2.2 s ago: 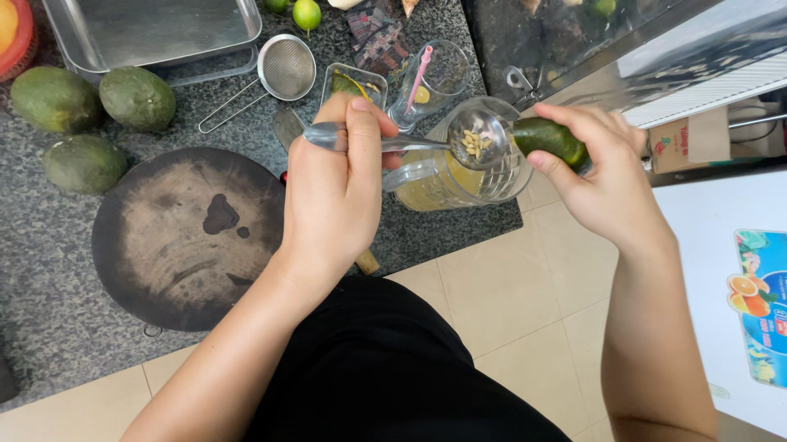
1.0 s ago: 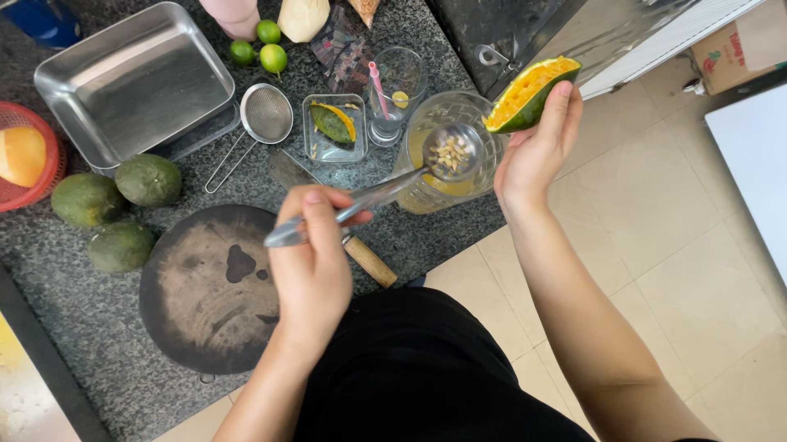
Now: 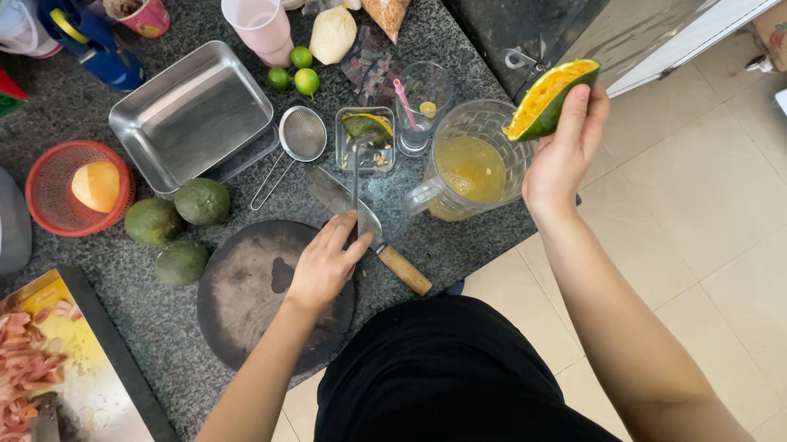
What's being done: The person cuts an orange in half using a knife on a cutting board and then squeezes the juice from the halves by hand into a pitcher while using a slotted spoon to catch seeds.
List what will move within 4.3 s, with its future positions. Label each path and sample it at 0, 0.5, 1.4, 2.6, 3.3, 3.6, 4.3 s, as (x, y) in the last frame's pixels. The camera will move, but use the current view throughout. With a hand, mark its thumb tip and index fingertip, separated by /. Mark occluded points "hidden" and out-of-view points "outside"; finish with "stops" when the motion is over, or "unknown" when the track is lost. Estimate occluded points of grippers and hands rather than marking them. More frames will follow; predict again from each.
metal slotted spoon: (357, 190) (326, 199) (397, 195) (389, 199) (386, 201) (383, 196) (381, 196)
green-skinned orange half: (550, 99) (547, 96) (497, 126) (502, 115) (503, 119) (494, 118) (484, 117)
left hand: (354, 250)/(368, 231) (238, 284)/(266, 265) (350, 212)/(378, 210) (350, 208)/(378, 208) (351, 209)/(379, 209) (349, 204)/(377, 204) (351, 203)/(376, 202)
right hand: (585, 96)/(581, 75) (599, 88)/(584, 47) (483, 139)/(504, 88) (538, 81)/(501, 90) (494, 132)/(507, 80) (481, 118)/(490, 86) (487, 103)/(479, 105)

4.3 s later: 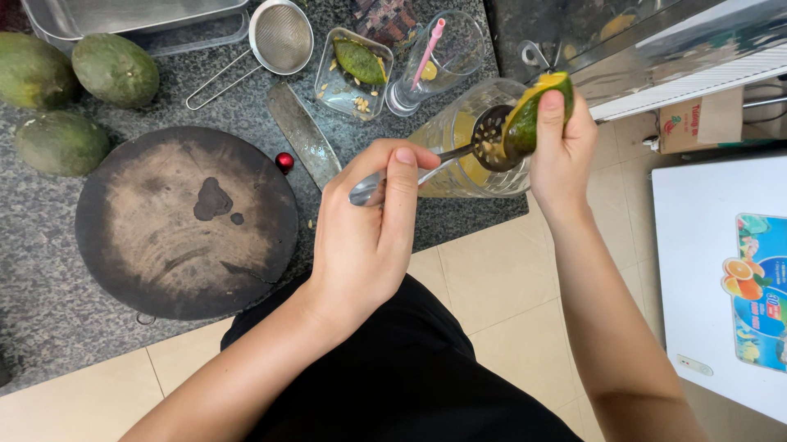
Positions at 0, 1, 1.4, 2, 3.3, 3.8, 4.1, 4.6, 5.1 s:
metal slotted spoon: (443, 157) (449, 169) (447, 169) (443, 167) (440, 167) (439, 165) (439, 168) (443, 166) (471, 177)
green-skinned orange half: (536, 113) (553, 122) (542, 122) (553, 120) (544, 122) (528, 129) (538, 136) (561, 120) (580, 117)
left hand: (406, 152)/(425, 162) (405, 156)/(426, 169) (408, 156)/(428, 169) (399, 153)/(420, 166) (399, 153)/(420, 165) (397, 155)/(419, 167) (399, 153)/(420, 165) (407, 159)/(426, 165) (435, 170)/(444, 182)
right hand: (554, 98)/(532, 97) (537, 121)/(576, 83) (535, 106)/(538, 114) (595, 97)/(568, 84) (522, 112)/(539, 113) (528, 105)/(531, 144) (541, 114)/(535, 136) (582, 102)/(570, 107) (620, 97)/(592, 107)

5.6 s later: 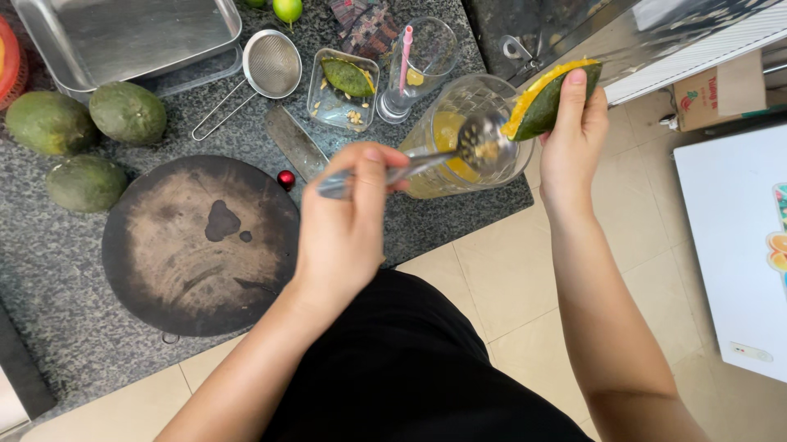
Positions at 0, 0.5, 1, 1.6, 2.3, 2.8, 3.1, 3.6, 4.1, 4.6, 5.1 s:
metal slotted spoon: (422, 162) (293, 149) (335, 141) (299, 142) (441, 171) (429, 171) (431, 173) (438, 169) (434, 130) (432, 143) hidden
green-skinned orange half: (550, 99) (548, 103) (534, 111) (543, 112) (558, 131) (538, 127) (533, 129) (524, 131) (517, 126) (552, 123) (531, 121)
left hand: (376, 151)/(400, 162) (189, 159)/(225, 161) (324, 204)/(343, 186) (203, 192)/(235, 180) (396, 180)/(415, 185) (386, 171)/(407, 178) (393, 173)/(411, 179) (430, 178)/(430, 181) (459, 124)/(441, 126) (450, 142)/(441, 140) (461, 112)/(446, 73)
right hand: (581, 77)/(557, 84) (580, 86)/(560, 87) (544, 99)/(548, 97) (560, 103)/(553, 101) (537, 146)/(573, 112) (527, 143)/(592, 89) (525, 136)/(561, 87) (512, 120)/(530, 106) (527, 101)/(520, 118) (598, 92)/(552, 94) (513, 136)/(546, 85)

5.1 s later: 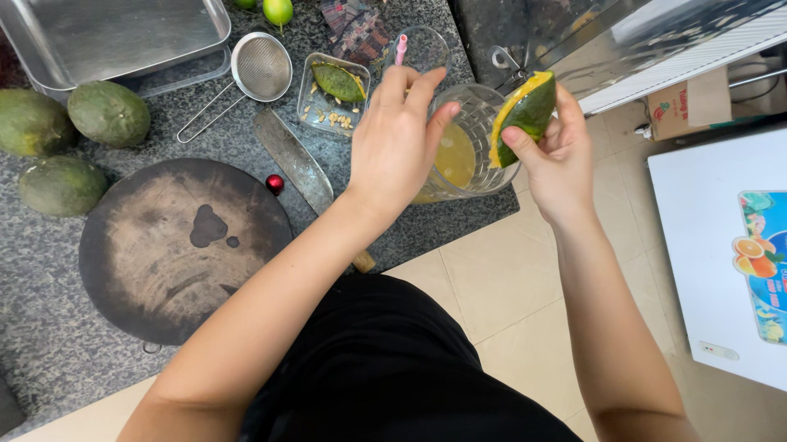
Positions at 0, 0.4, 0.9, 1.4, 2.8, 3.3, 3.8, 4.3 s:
green-skinned orange half: (523, 117) (514, 121) (489, 124) (499, 123) (496, 131) (517, 122) (508, 115) (493, 142)
left hand: (454, 107)/(439, 69) (514, 125)/(528, 75) (491, 160)/(474, 111) (485, 135)/(480, 99) (469, 122)/(477, 110) (436, 126)/(409, 88) (442, 143)/(431, 101) (444, 135)/(432, 94)
right hand: (505, 132)/(536, 82) (503, 118)/(510, 101) (477, 128)/(490, 125) (486, 148)/(495, 104) (469, 137)/(511, 136) (514, 117)/(533, 104) (493, 116)/(515, 82) (486, 146)/(486, 124)

